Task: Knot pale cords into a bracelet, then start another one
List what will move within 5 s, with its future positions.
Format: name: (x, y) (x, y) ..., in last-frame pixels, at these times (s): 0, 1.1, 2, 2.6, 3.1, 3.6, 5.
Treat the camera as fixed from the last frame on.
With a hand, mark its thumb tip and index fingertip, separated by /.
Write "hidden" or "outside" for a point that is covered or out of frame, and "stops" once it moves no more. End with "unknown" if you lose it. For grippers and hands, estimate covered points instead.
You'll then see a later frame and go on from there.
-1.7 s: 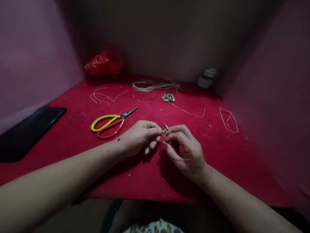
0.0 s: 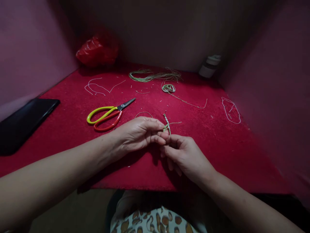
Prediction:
pale green cord bracelet with white beads: (167, 127) (167, 128) (167, 128) (167, 128) (169, 131) (169, 131) (171, 141)
left hand: (162, 129)/(165, 130) (161, 127)/(163, 128) (161, 129)/(165, 132) (166, 132)/(164, 132) (168, 135)/(165, 139) (169, 135)/(165, 138) (171, 151)/(169, 151)
right hand: (161, 148)/(159, 149) (161, 149)/(166, 155) (175, 138)/(175, 136) (167, 136)/(168, 135) (176, 143)/(174, 143) (168, 149)/(169, 141) (172, 153)/(172, 156)

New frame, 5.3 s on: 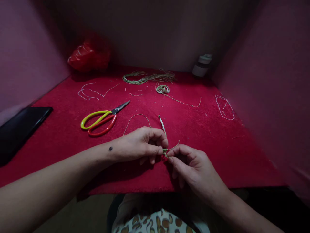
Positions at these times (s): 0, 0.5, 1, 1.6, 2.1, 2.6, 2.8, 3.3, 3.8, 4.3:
pale green cord bracelet with white beads: (165, 144) (165, 139) (163, 138) (161, 139) (163, 139) (164, 137) (164, 131) (168, 123) (168, 113) (163, 115)
left hand: (165, 153)/(167, 150) (165, 154)/(165, 156) (161, 155)/(161, 157) (160, 153)/(162, 156) (161, 154)/(162, 156) (161, 150)/(161, 152) (163, 148)/(161, 150) (162, 143)/(159, 141) (153, 124)/(153, 122) (156, 122)/(153, 122)
right hand: (168, 156)/(167, 159) (171, 153)/(168, 156) (172, 131)/(167, 130) (156, 118)/(162, 126) (156, 122)/(162, 127) (156, 116)/(164, 120) (159, 114)/(165, 116) (171, 106)/(168, 100) (177, 97)/(173, 96) (171, 102)/(168, 100)

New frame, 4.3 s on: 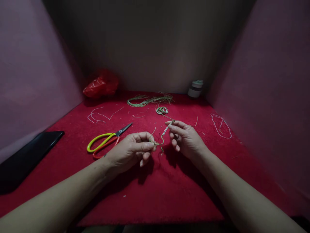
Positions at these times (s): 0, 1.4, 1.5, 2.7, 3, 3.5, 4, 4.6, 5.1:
pale green cord bracelet with white beads: (162, 138) (156, 142) (155, 143) (159, 146) (158, 149) (157, 146) stops
left hand: (156, 145)/(154, 145) (153, 146)/(155, 143) (151, 141)/(151, 139) (157, 148)/(157, 152) (156, 145)/(154, 151) (153, 137)/(150, 140) (154, 140)/(153, 139) (156, 141)/(154, 144) (154, 138)/(151, 141)
right hand: (169, 126)/(166, 123) (163, 133)/(165, 132) (163, 134)/(164, 134) (158, 137)/(162, 143) (159, 137)/(162, 142) (156, 142)/(159, 145) stops

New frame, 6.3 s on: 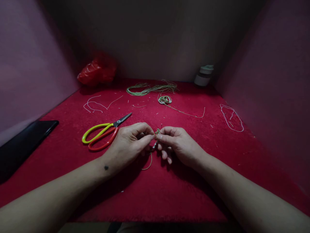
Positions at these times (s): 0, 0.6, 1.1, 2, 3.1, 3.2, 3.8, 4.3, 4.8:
pale green cord bracelet with white beads: (156, 140) (155, 143) (156, 143) (154, 145) stops
left hand: (155, 136)/(154, 139) (153, 137)/(152, 140) (155, 136)/(154, 138) (154, 136)/(152, 139) (155, 138)/(153, 141) (154, 138)/(153, 142) (157, 139)/(155, 140) (155, 144)/(155, 143) (156, 145)/(154, 143)
right hand: (155, 136)/(158, 140) (156, 140)/(158, 145) (156, 141)/(158, 145) (155, 141)/(158, 145) (156, 141)/(157, 149) (158, 140)/(157, 150) (159, 141)/(158, 150) (158, 144)/(162, 153) (161, 144)/(161, 153)

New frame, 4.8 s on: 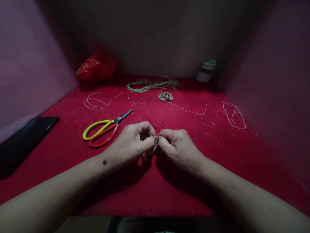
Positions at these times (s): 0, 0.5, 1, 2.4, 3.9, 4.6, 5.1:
pale green cord bracelet with white beads: (156, 144) (156, 146) (156, 148) (154, 152) stops
right hand: (162, 140)/(162, 150) (160, 141)/(163, 150) (161, 140)/(165, 149) (157, 137)/(159, 140) (158, 131)/(160, 140) (158, 134)/(161, 141) (159, 134)/(161, 141)

